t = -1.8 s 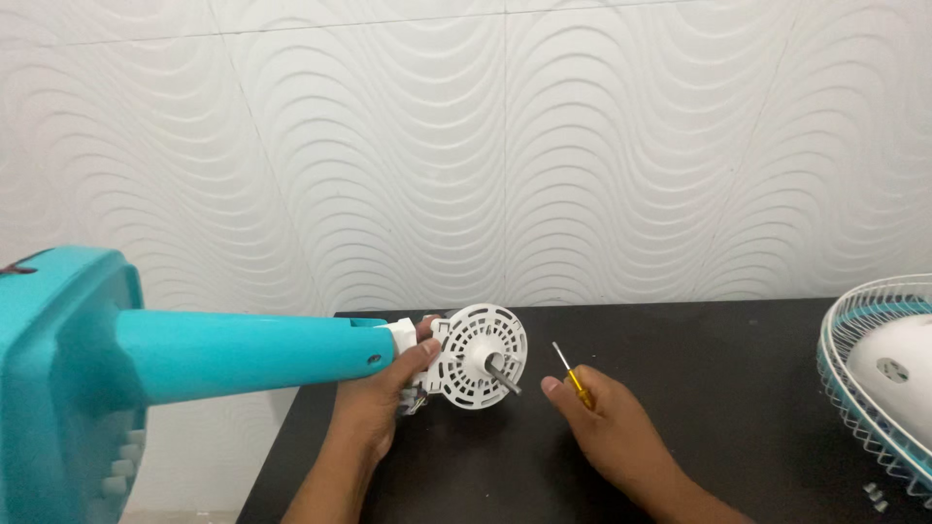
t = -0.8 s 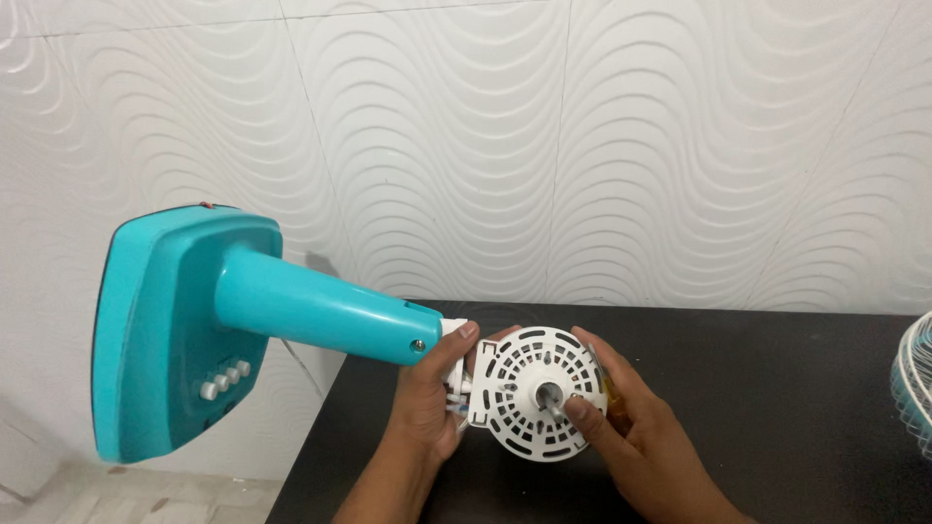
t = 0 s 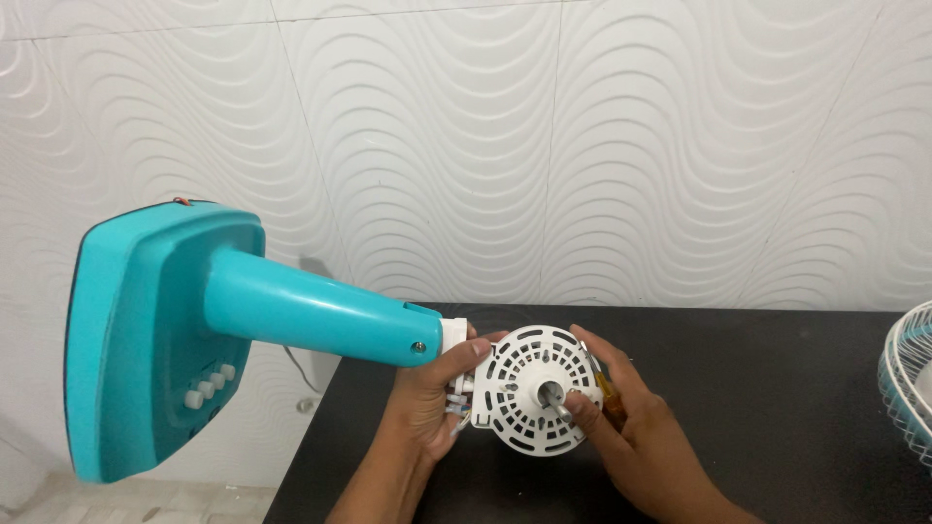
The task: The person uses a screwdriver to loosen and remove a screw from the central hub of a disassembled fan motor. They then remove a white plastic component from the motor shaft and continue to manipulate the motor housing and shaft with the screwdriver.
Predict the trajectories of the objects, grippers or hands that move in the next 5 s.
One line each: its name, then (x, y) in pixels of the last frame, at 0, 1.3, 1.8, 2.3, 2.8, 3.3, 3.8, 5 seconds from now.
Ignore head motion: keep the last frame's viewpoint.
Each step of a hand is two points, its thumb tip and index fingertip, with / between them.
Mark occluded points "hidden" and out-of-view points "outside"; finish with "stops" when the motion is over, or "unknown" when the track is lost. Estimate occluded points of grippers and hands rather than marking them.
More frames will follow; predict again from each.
teal table fan body with white motor: (328, 314) (327, 314) (325, 316) (324, 318) (325, 322) (343, 355) (498, 316) (360, 299)
yellow-handled screwdriver: (607, 392) (610, 393) (611, 390) (612, 387) (614, 384) (618, 385) (790, 437) (644, 372)
left hand: (485, 345)/(477, 334) (483, 336)/(477, 328) (483, 338)/(477, 328) (485, 337)/(477, 329) (477, 340)/(470, 333) (420, 356)/(423, 353) (618, 348)/(612, 343) (479, 295)/(471, 293)
right hand: (563, 389)/(577, 334) (570, 381)/(585, 330) (570, 384)/(582, 328) (573, 383)/(580, 326) (576, 383)/(594, 333) (632, 394)/(636, 391) (786, 449)/(803, 443) (894, 495)/outside

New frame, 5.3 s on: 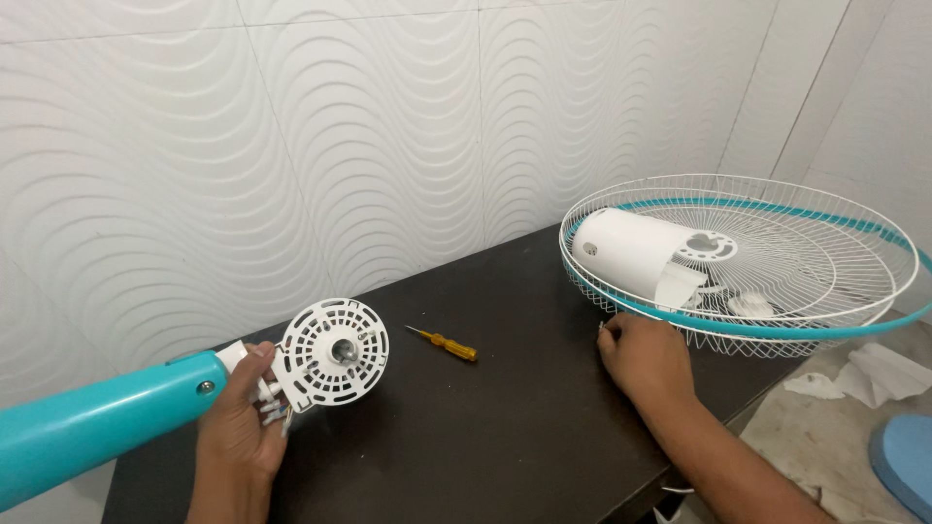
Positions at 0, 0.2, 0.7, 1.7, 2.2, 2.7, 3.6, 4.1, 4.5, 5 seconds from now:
teal table fan body with white motor: (109, 418) (102, 426) (49, 452) (60, 439) (59, 442) (61, 442) (61, 443) stops
right hand: (603, 334)/(611, 333) (605, 333)/(613, 333) (421, 361)/(426, 346) (349, 372)/(338, 352) (340, 378)/(344, 359) (337, 385)/(346, 368) (335, 380)/(350, 359) (340, 381)/(345, 361) (345, 381)/(342, 365) (341, 378)/(343, 368)

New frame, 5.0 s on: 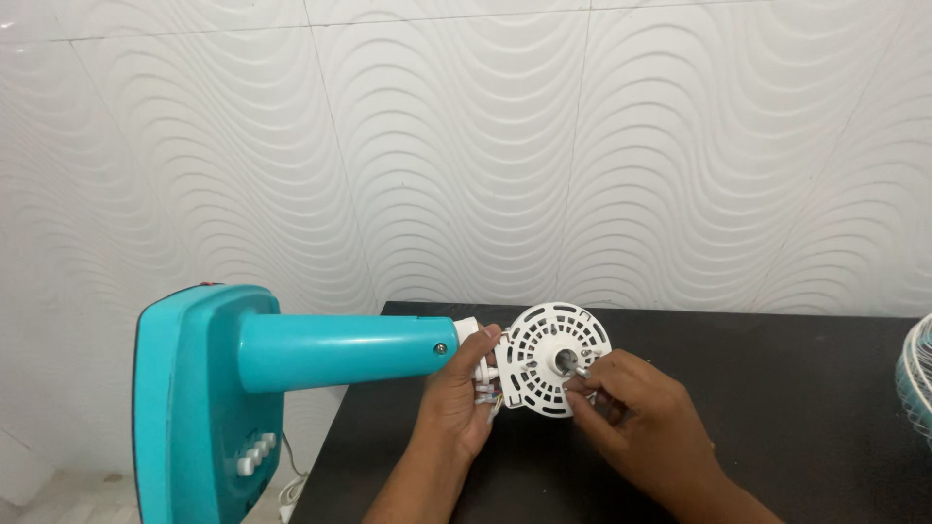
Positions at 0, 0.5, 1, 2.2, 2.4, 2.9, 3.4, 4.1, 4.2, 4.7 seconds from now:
yellow-handled screwdriver: hidden (704, 441) (704, 441) (704, 441) (704, 441) (704, 441) (704, 441) (681, 394) (670, 396) (614, 357)
small metal screw: (566, 384) (568, 384) (564, 379) (564, 388) (562, 381) (567, 382) (568, 380) (555, 366) (547, 364) (545, 357)
left hand: (495, 331)/(490, 330) (495, 333)/(488, 334) (494, 330)/(487, 330) (497, 329)/(489, 330) (496, 329)/(489, 330) (498, 327)/(491, 327) (498, 327)/(490, 325) (489, 318)/(478, 319) (487, 315)/(473, 316) (493, 317)/(476, 311)
right hand: (573, 399)/(577, 390) (572, 392)/(584, 388) (570, 396)/(572, 382) (564, 392)/(586, 389) (571, 396)/(569, 378) (565, 394)/(584, 386) (569, 386)/(589, 386) (670, 409)/(683, 382) (686, 397)/(692, 397) (623, 378)/(628, 369)

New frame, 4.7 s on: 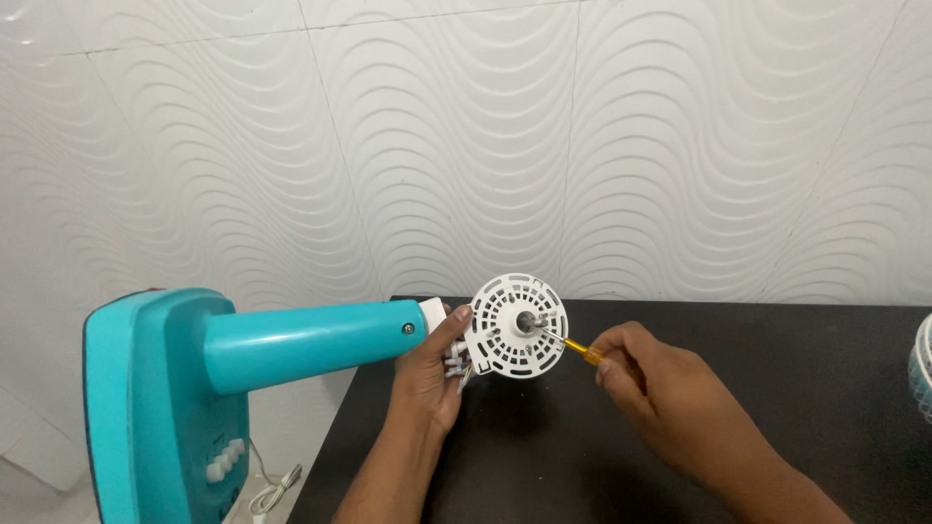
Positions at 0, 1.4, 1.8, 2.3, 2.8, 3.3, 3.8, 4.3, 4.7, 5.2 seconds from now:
teal table fan body with white motor: (317, 341) (338, 321) (359, 309) (350, 307) stops
yellow-handled screwdriver: (580, 349) (619, 349) (645, 341) (635, 339) (634, 336) (733, 304) (671, 340) (670, 334) (661, 305) (598, 278)
small metal screw: (521, 349) (560, 376) (583, 369) (575, 368) (581, 364) stops
left hand: (467, 309)/(454, 303) (495, 325)/(485, 321) (526, 352)/(526, 328) (526, 363)/(524, 330) stops
right hand: (595, 371)/(603, 362) (577, 361)/(583, 328) (607, 346)/(602, 332) (594, 340)/(592, 353) (606, 328)/(596, 345) (714, 291)/(687, 281) (662, 331)/(642, 309) (644, 337)/(648, 294) (639, 303)/(650, 252) (582, 289)/(588, 206)

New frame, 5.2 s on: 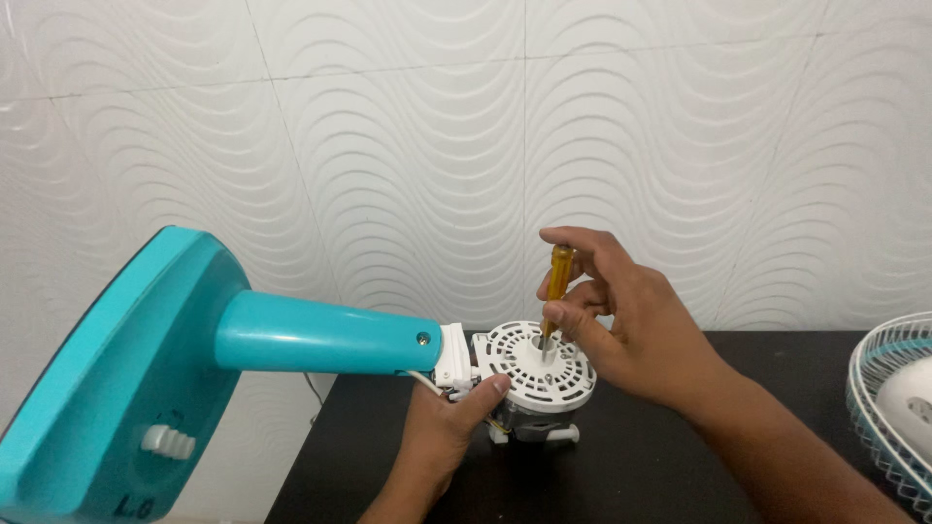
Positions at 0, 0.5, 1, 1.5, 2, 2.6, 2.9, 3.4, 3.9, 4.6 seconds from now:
right hand: (546, 307)/(549, 234) (549, 324)/(527, 245) (538, 327)/(529, 251) (531, 327)/(532, 246) (536, 319)/(537, 242) (548, 320)/(532, 244) (550, 321)/(531, 243) (554, 317)/(533, 236) (539, 321)/(559, 271) (562, 317)/(541, 255)

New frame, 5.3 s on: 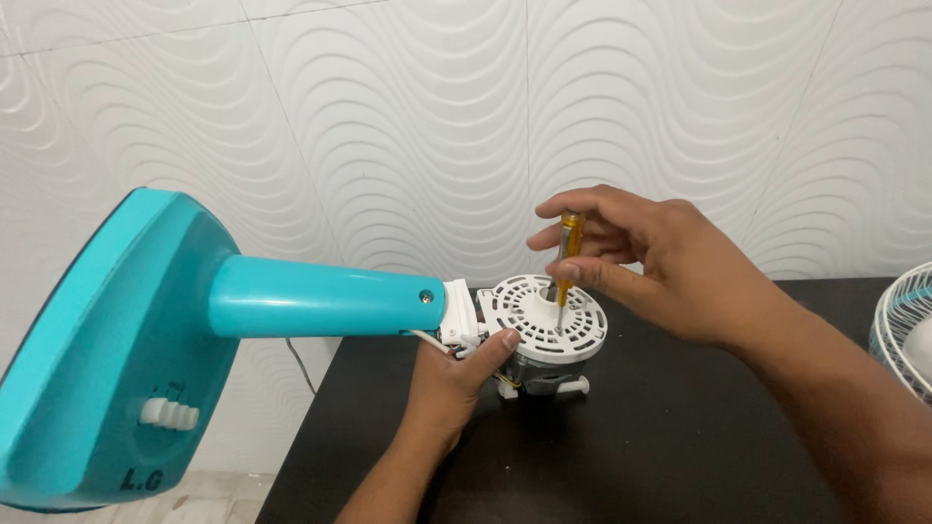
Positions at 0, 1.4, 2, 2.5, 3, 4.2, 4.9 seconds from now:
right hand: (559, 272)/(541, 214) (554, 263)/(557, 217) (539, 273)/(541, 212) (556, 266)/(544, 207) (558, 265)/(535, 199) (539, 267)/(548, 221) (551, 274)/(521, 195)

